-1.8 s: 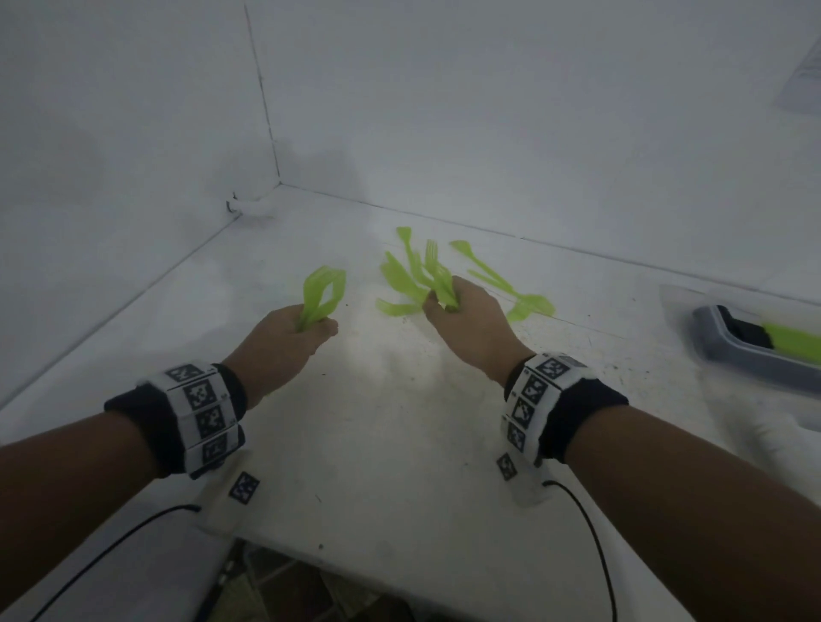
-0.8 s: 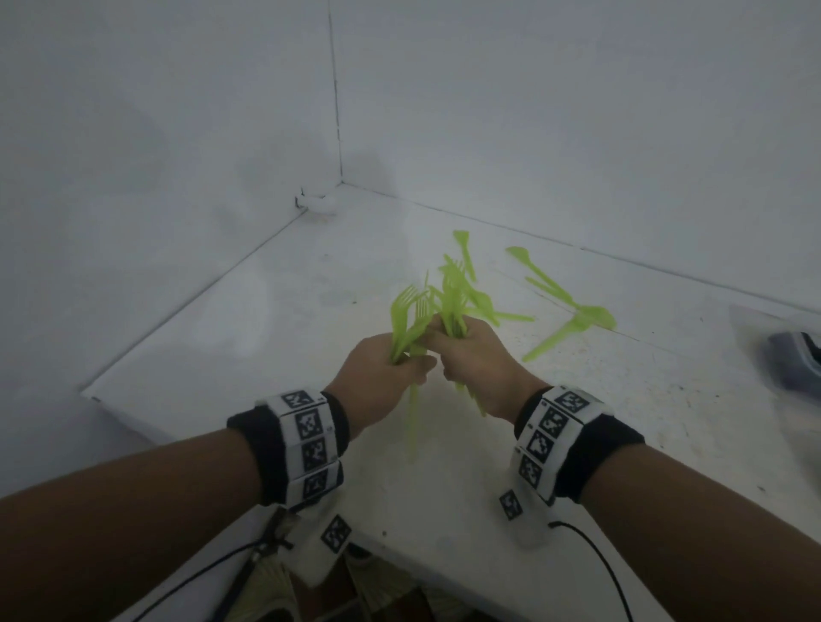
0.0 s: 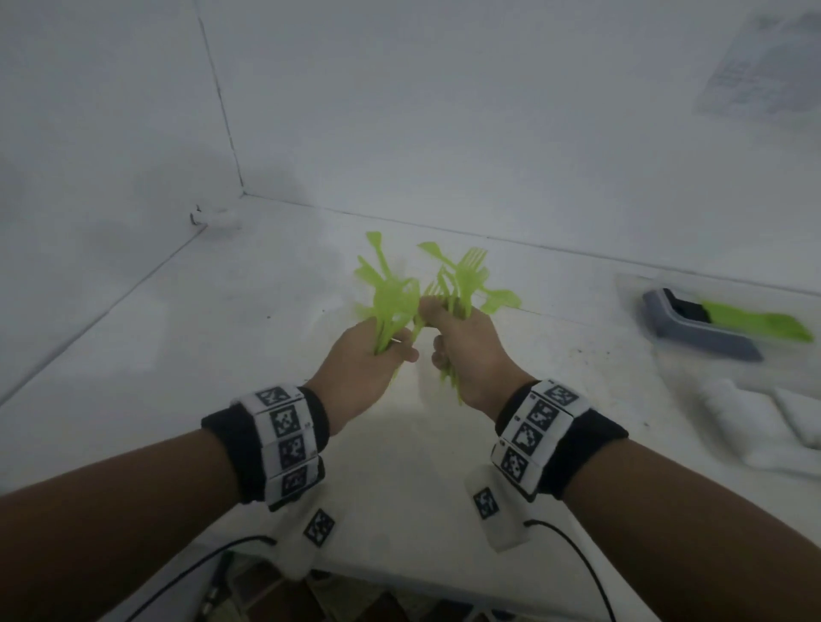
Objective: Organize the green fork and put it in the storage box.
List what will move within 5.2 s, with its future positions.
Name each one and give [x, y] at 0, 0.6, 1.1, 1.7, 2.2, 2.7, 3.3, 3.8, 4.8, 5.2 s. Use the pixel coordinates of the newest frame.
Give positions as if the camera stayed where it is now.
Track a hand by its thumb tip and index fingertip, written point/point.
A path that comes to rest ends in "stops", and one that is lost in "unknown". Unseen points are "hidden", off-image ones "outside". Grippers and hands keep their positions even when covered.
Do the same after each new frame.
bunch of green plastic forks: [390, 318] [505, 313] [571, 324] [567, 328] [560, 334] [551, 332] [569, 342] [547, 320] [592, 358] [555, 328]
bunch of green plastic forks: [462, 295] [586, 306] [639, 326] [641, 321] [627, 326] [627, 326] [614, 320] [623, 322] [639, 321] [600, 321]
left hand: [406, 338]/[406, 335] [503, 321]/[493, 331] [582, 335]/[569, 347] [578, 344]/[558, 361] [570, 349]/[556, 363] [565, 361]/[549, 353] [588, 360]/[580, 380] [543, 320]/[552, 335] [603, 323]/[616, 320] [563, 343]/[569, 318]
right hand: [424, 303]/[418, 311] [537, 305]/[538, 320] [598, 323]/[589, 332] [600, 316]/[596, 328] [590, 322]/[586, 332] [587, 320]/[590, 331] [585, 318]/[562, 322] [589, 318]/[581, 332] [601, 315]/[583, 319] [560, 321]/[550, 317]

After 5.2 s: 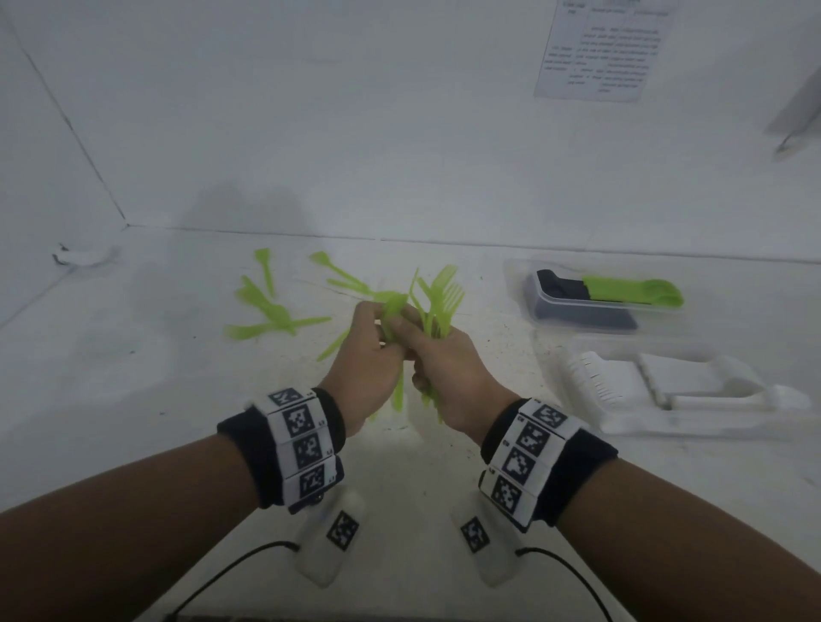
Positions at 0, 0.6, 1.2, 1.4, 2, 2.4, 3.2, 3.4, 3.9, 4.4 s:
bunch of green plastic forks: [394, 327] [420, 323] [438, 328] [438, 330] [400, 334] [408, 329] [396, 338] [388, 332] [358, 323] [402, 318]
bunch of green plastic forks: [437, 314] [469, 314] [487, 319] [491, 319] [471, 319] [466, 321] [445, 327] [434, 332] [451, 320] [436, 334]
left hand: [404, 341]/[406, 316] [420, 337]/[411, 284] [438, 350]/[428, 293] [452, 348]/[440, 289] [410, 308]/[405, 311] [434, 316]/[424, 308] [409, 317]/[410, 322] [392, 318]/[400, 323] [360, 296]/[370, 312] [411, 312]/[409, 308]
right hand: [397, 320]/[392, 316] [427, 316]/[427, 330] [438, 317]/[443, 330] [441, 312]/[438, 324] [451, 324]/[439, 319] [436, 329]/[417, 333] [425, 335]/[399, 334] [417, 339]/[389, 329] [449, 338]/[429, 313] [431, 344]/[403, 339]

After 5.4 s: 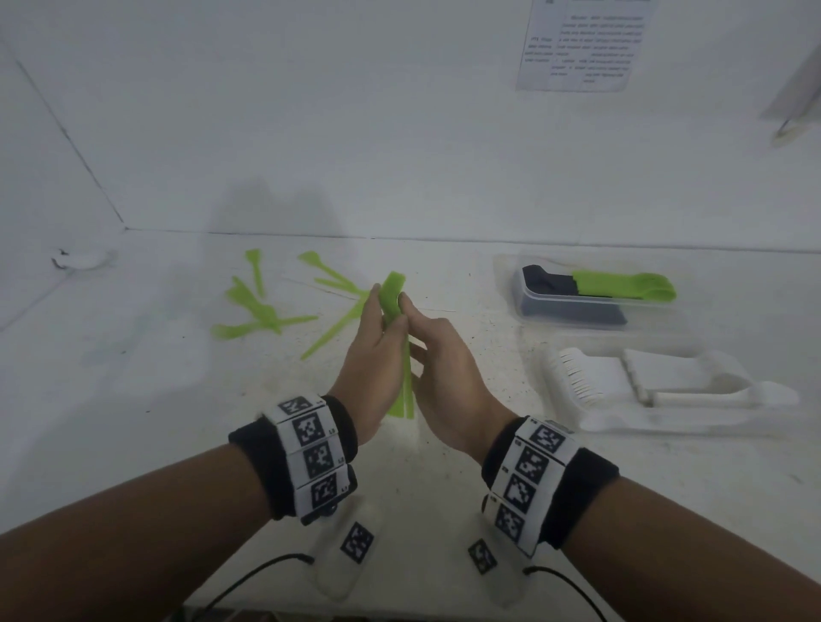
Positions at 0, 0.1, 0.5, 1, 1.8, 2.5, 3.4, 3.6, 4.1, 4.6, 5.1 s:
bunch of green plastic forks: [399, 336] [394, 334] [362, 328] [392, 340] [669, 267] [661, 282] [649, 275] hidden hidden hidden hidden
green plastic fork: [237, 330] [237, 330] [237, 330] [237, 330] [237, 330] [237, 330] [237, 330] [237, 330] [237, 330] [224, 329] [211, 328]
green plastic fork: [332, 332] [332, 332] [332, 332] [332, 332] [332, 332] [332, 332] [332, 332] [332, 332] [332, 332] [323, 309] [249, 281]
left hand: [405, 311]/[394, 278] [406, 311]/[383, 273] [365, 340]/[366, 287] [370, 353]/[399, 313] [626, 268]/[632, 256] [622, 300]/[613, 294] [558, 232]/[543, 212] [485, 251]/[454, 209] [283, 294]/[278, 286] [260, 335]/[264, 327] [185, 343]/[200, 325]
right hand: [408, 310]/[380, 305] [408, 307]/[374, 323] [395, 332]/[396, 291] [419, 343]/[423, 330] [687, 270]/[672, 264] [673, 302]/[672, 287] [606, 224]/[602, 209] [523, 221]/[523, 205] [335, 290]/[353, 274] [344, 336]/[352, 322] [253, 305]/[272, 304]

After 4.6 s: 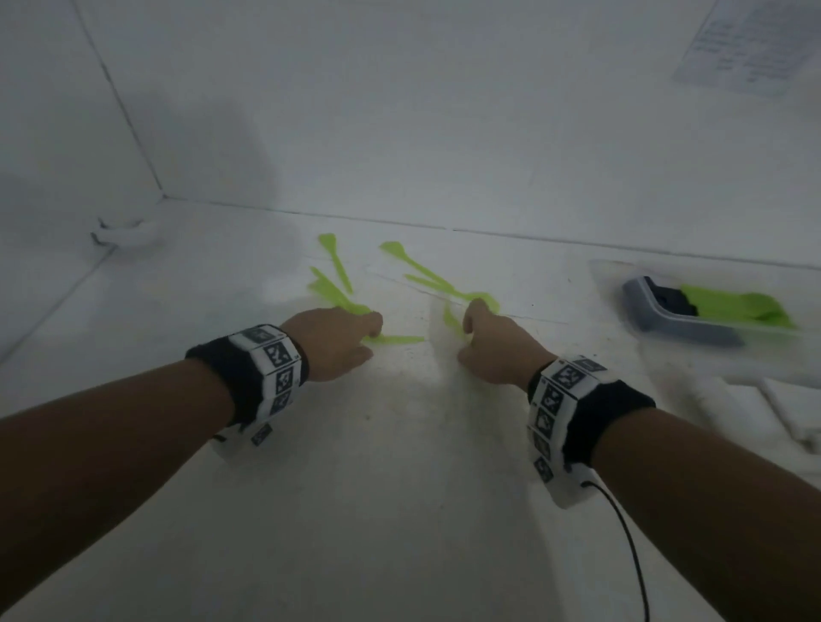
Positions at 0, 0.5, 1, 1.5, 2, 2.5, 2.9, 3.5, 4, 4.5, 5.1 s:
green plastic fork: [334, 337] [315, 335] [326, 349] [391, 313] [398, 311] [338, 238] [347, 243] [383, 252] [447, 287] [404, 277] [420, 287]
green plastic fork: [453, 321] [364, 282] [362, 268] [429, 271] [448, 246] [429, 308] [433, 340] [439, 345] [510, 319] [455, 307] [484, 296]
left hand: [374, 346]/[371, 334] [292, 354]/[304, 331] [332, 357]/[331, 340] [400, 317]/[387, 282] [382, 326]/[383, 304] [333, 251]/[321, 261] [341, 265]/[327, 272] [366, 266]/[354, 270] [424, 288]/[417, 284] [388, 288]/[377, 282] [401, 292]/[391, 292]
right hand: [465, 349]/[472, 333] [359, 308]/[373, 306] [371, 293]/[377, 298] [419, 301]/[438, 313] [458, 263]/[462, 267] [450, 304]/[426, 292] [451, 337]/[446, 313] [470, 342]/[455, 330] [552, 330]/[548, 317] [468, 318]/[465, 308] [491, 312]/[504, 315]

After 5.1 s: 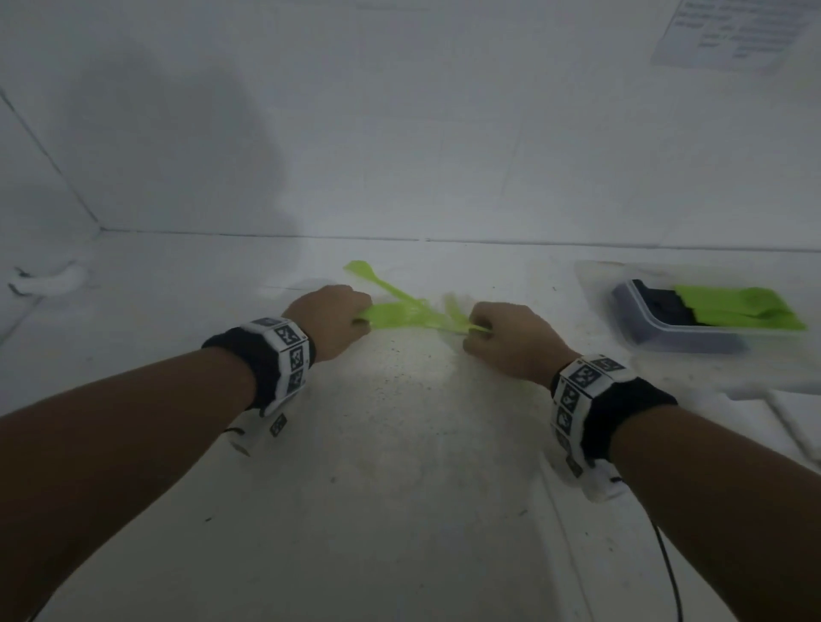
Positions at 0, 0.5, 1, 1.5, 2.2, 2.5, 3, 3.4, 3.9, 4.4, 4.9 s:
green plastic fork: [389, 314] [291, 359] [294, 288] [473, 295] [547, 370] [524, 357] [526, 380] [535, 381] [519, 347] [565, 395] [552, 394]
green plastic fork: [459, 321] [426, 307] [392, 293] [527, 332] [648, 350] [630, 347] [607, 355] [582, 346] [598, 337] [604, 330] [597, 335]
green plastic fork: [382, 285] [365, 277] hidden hidden hidden hidden hidden hidden hidden hidden hidden
left hand: [369, 321]/[358, 321] [271, 384]/[272, 353] [286, 325]/[275, 333] [486, 317]/[487, 336] [550, 363]/[541, 376] [538, 354]/[531, 370] [526, 392]/[533, 407] [555, 391]/[552, 410] [521, 344]/[520, 358] [567, 357]/[579, 358] [575, 377]/[563, 348]
right hand: [469, 338]/[483, 340] [392, 297]/[407, 289] [407, 323]/[412, 294] [502, 355]/[503, 356] [619, 337]/[604, 344] [601, 343]/[581, 342] [590, 348]/[573, 353] [563, 346]/[529, 364] [582, 336]/[551, 352] [579, 330]/[541, 347] [568, 322]/[520, 351]

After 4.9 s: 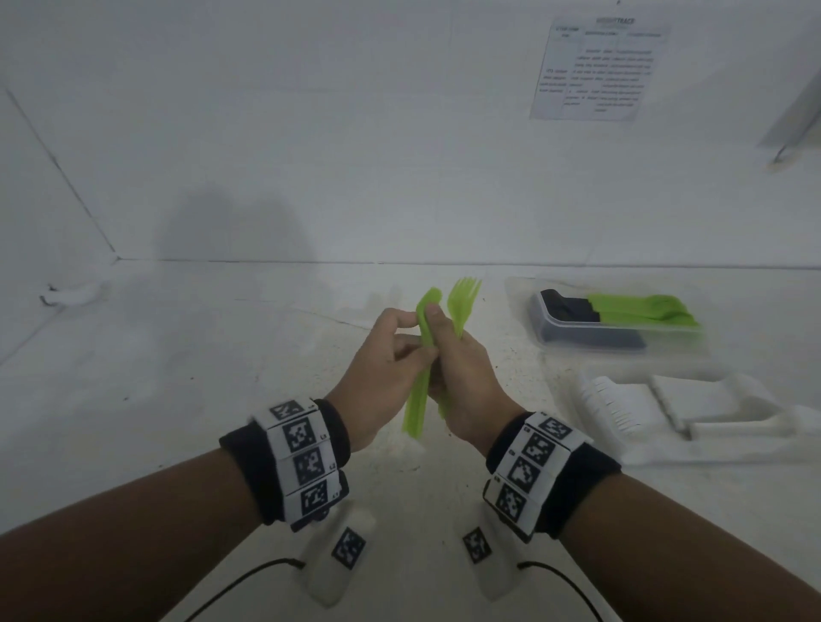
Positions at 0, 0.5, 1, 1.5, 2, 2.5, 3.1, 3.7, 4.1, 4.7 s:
green plastic fork: [422, 359] [377, 338] [404, 344] [387, 342] [383, 349] [358, 363] [328, 346] [407, 343] [540, 324] [665, 305]
green plastic fork: [458, 314] [433, 313] [422, 307] [427, 312] hidden hidden hidden hidden hidden hidden
left hand: [433, 343]/[429, 323] [379, 339]/[380, 316] [406, 338]/[411, 321] [391, 329]/[394, 328] [389, 337]/[400, 333] [370, 343]/[384, 354] [339, 354]/[347, 348] [384, 352]/[388, 350] [517, 328]/[520, 322] [637, 305]/[634, 301]
right hand: [426, 301]/[408, 331] [428, 333]/[410, 314] [412, 327]/[397, 309] [423, 309]/[402, 319] [408, 313]/[365, 330] [378, 319]/[347, 366] [338, 328]/[350, 323] [432, 335]/[429, 337] [577, 322]/[568, 322] [699, 308]/[689, 302]

